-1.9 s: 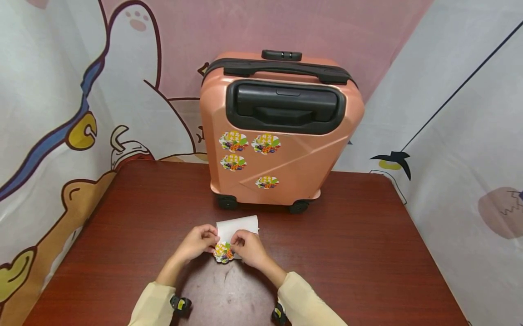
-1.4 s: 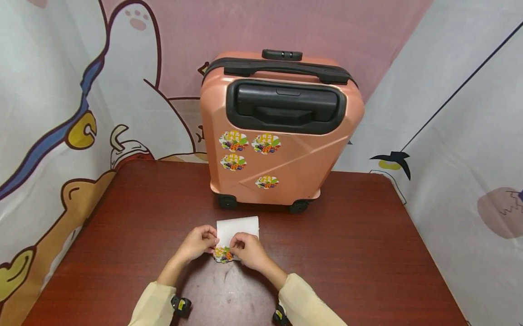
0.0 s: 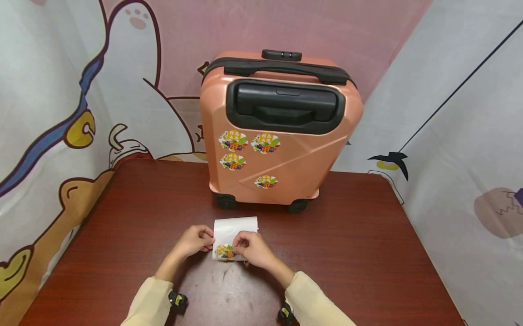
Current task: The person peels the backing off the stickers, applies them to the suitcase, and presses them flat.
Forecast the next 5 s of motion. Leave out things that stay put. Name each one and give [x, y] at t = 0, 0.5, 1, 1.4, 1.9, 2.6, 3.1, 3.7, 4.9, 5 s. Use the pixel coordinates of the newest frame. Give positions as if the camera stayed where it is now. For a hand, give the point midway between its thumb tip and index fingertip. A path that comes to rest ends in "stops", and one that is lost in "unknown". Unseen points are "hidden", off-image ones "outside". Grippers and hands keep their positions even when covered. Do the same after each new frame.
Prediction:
colorful fruit sticker: [226, 252] [235, 239] [245, 227] [250, 222] [254, 215] [268, 195] [277, 187] [287, 179] [294, 171] [294, 171]
left hand: [219, 240] [217, 230] [237, 227] [245, 225] [250, 216] [266, 197] [276, 187] [286, 178] [294, 171] [294, 171]
right hand: [239, 251] [248, 238] [259, 227] [265, 225] [268, 218] [282, 199] [289, 192] [298, 184] [306, 175] [306, 174]

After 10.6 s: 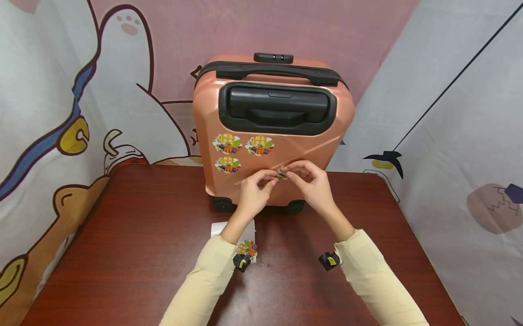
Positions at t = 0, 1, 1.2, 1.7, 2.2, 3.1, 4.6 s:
right hand: [293, 171] [297, 171] [298, 177] [305, 169] [308, 175] [308, 178] [264, 242]

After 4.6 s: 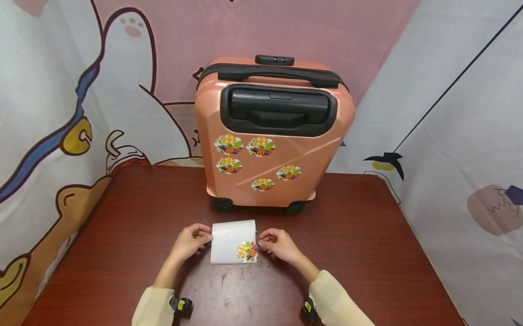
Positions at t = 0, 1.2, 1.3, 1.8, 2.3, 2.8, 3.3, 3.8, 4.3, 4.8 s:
colorful fruit sticker: [248, 252] [249, 242] [249, 241] [250, 239] [250, 239] [249, 241] [248, 245] [249, 247] [253, 243] [258, 231]
right hand: [265, 243] [264, 235] [263, 234] [262, 235] [262, 237] [262, 240] [261, 243] [263, 245] [268, 243] [273, 231]

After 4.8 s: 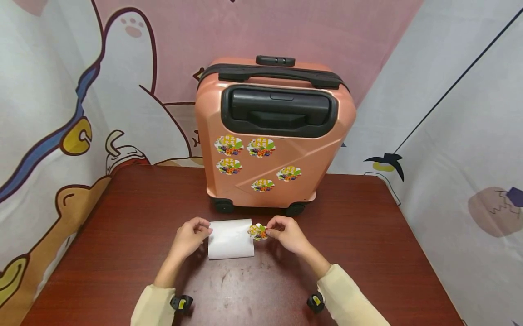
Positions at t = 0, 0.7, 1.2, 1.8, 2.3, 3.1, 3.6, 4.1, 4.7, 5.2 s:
colorful fruit sticker: [258, 232] [262, 222] [264, 223] [272, 213] [285, 200] [289, 191] stops
left hand: [216, 229] [255, 227] [261, 227] [270, 214] [283, 199] [289, 191] [289, 189] [288, 188] [284, 189] [285, 195]
right hand: [273, 232] [277, 224] [279, 224] [288, 215] [297, 205] [300, 195] [300, 192] [300, 191] [306, 190] [301, 195]

